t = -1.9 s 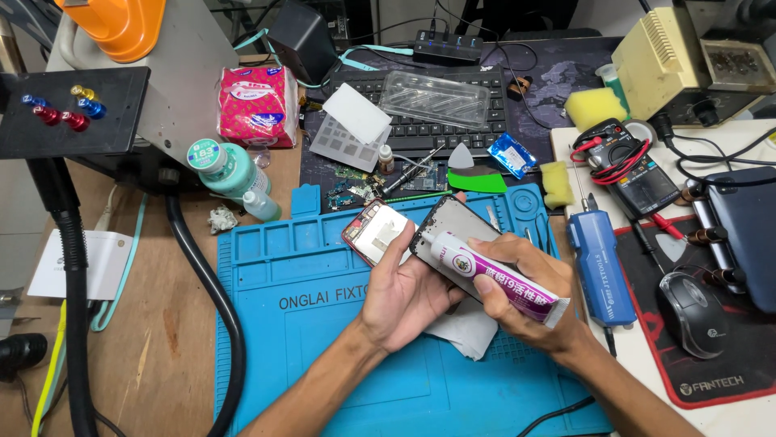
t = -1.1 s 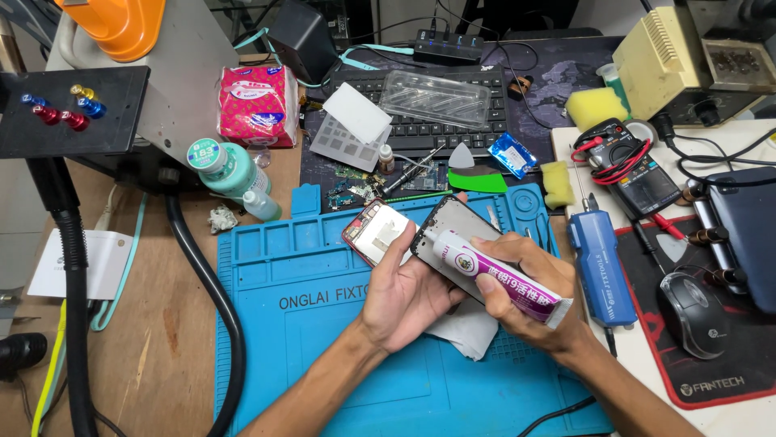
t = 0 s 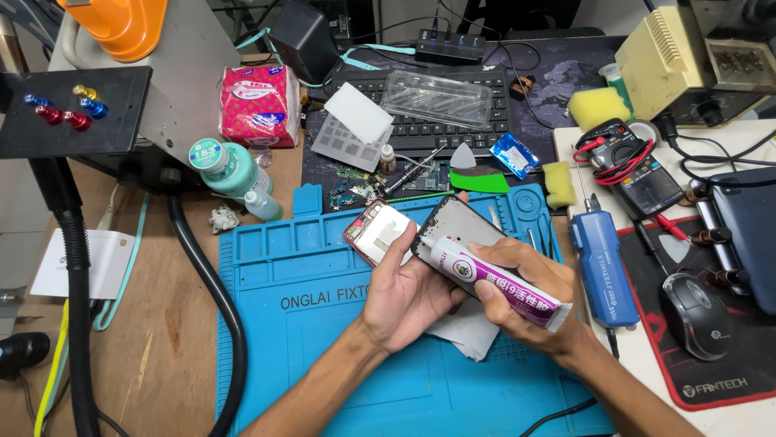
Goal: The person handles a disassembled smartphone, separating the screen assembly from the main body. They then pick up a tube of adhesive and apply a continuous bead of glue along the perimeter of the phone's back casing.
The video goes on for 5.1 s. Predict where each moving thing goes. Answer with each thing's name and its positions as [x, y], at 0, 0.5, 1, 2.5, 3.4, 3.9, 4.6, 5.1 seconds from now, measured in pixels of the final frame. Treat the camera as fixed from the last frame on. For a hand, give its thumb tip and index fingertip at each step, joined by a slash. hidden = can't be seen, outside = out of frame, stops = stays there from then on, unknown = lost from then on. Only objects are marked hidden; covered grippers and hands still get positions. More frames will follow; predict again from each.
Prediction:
purple and white glue tube: [497, 282] [503, 278] [505, 278] [509, 277] [512, 276] [513, 274] stops
right hand: [479, 281]/[479, 256] [484, 275]/[485, 252] [487, 273]/[489, 253] [490, 273]/[493, 252] [492, 270]/[497, 252] [496, 267]/[500, 251] [500, 262]/[503, 240] [502, 262]/[505, 237]

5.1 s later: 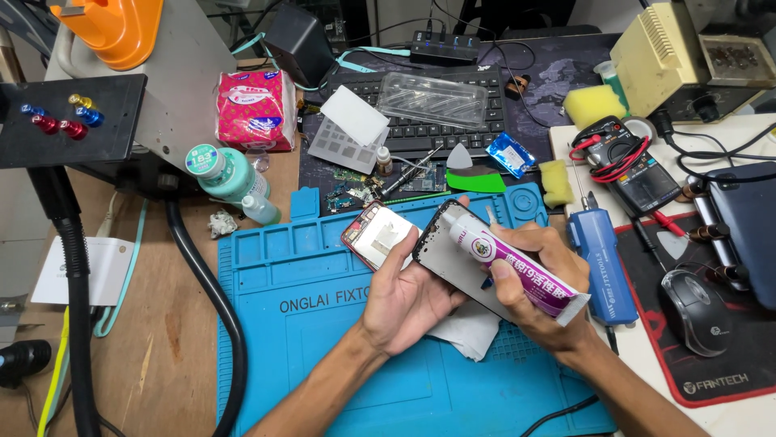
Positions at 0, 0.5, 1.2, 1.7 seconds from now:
purple and white glue tube: [515, 268] [517, 268] [522, 262] [529, 260]
right hand: [499, 261]/[502, 235] [499, 259]/[503, 234] [503, 255]/[506, 231] [509, 251]/[515, 226]

